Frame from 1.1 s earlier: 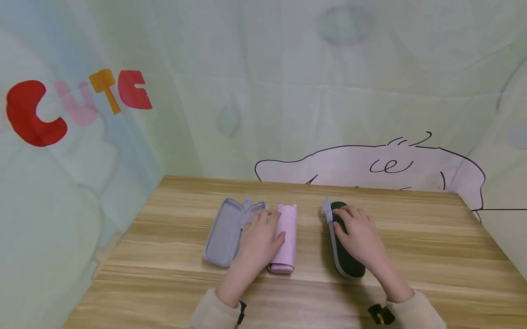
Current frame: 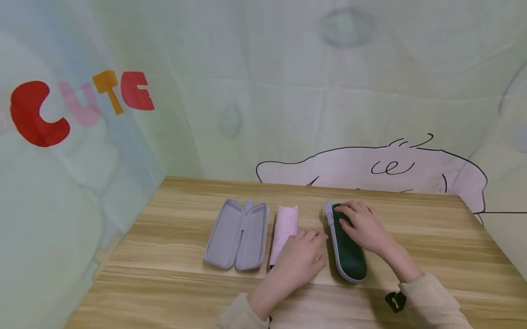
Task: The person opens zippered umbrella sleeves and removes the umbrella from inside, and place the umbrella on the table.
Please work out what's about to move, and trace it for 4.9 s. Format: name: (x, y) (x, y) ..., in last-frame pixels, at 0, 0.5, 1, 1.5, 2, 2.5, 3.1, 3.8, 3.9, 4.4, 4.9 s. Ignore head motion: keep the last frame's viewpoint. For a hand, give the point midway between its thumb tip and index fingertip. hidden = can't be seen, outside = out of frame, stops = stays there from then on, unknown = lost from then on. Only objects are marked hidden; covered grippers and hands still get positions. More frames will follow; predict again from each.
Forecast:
left hand: (315, 244) (340, 249) (349, 253) (352, 260) stops
right hand: (326, 214) (325, 209) (322, 207) (320, 206) (315, 208) (317, 209) (315, 210) (314, 204) stops

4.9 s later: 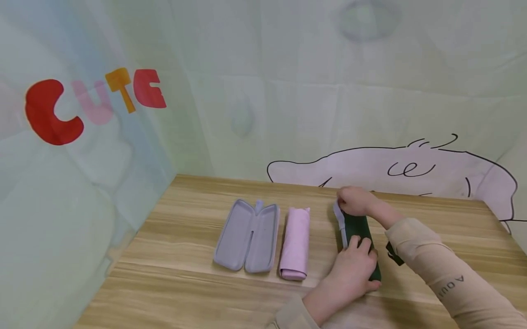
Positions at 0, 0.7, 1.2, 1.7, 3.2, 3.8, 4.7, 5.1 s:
left hand: (365, 267) (365, 267) (365, 267) (365, 266) (361, 243) (360, 233) stops
right hand: (330, 204) (332, 204) (336, 204) (340, 203) (343, 204) stops

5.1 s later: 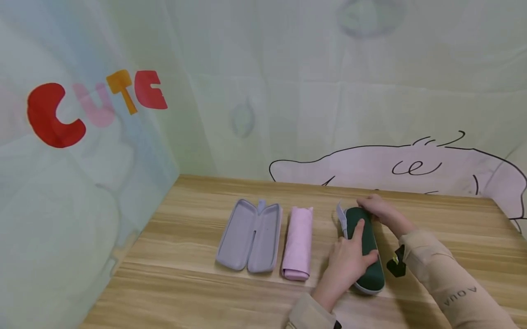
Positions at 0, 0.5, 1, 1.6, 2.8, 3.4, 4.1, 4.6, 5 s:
right hand: (350, 204) (355, 207) (357, 209) (356, 213) (357, 214) (359, 216) (363, 221) (364, 225) (365, 227)

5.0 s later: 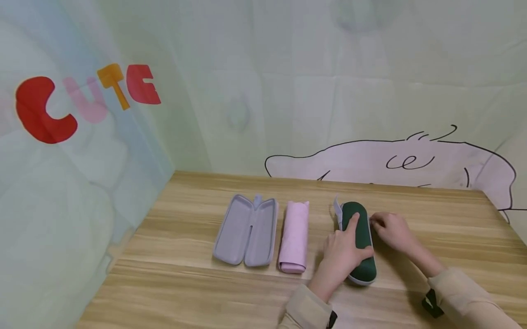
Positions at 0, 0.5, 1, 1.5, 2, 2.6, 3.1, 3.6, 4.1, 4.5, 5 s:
right hand: (360, 221) (361, 226) (362, 228) (362, 231) (362, 233) (363, 235) (364, 239) (364, 242) (364, 246) (365, 249) (366, 255)

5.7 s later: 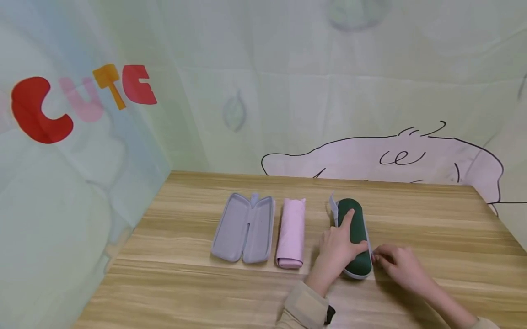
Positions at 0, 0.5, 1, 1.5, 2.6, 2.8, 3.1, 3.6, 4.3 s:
right hand: (362, 256) (362, 261) (362, 266) (362, 269) (360, 279) (360, 280) (358, 281) (353, 283) (351, 283)

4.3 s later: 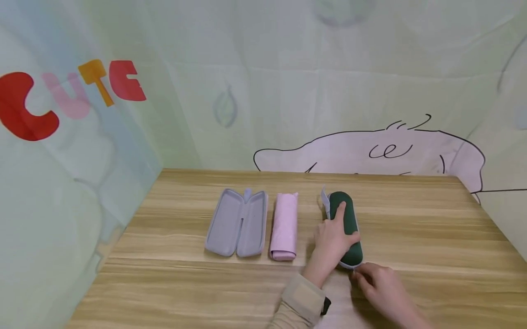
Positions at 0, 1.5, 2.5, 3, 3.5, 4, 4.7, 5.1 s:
left hand: (339, 216) (339, 215) (334, 214) (332, 221) (331, 231) (323, 247) (322, 264) (325, 270)
right hand: (343, 273) (330, 271) (341, 262) (340, 237) (336, 222) (335, 215) stops

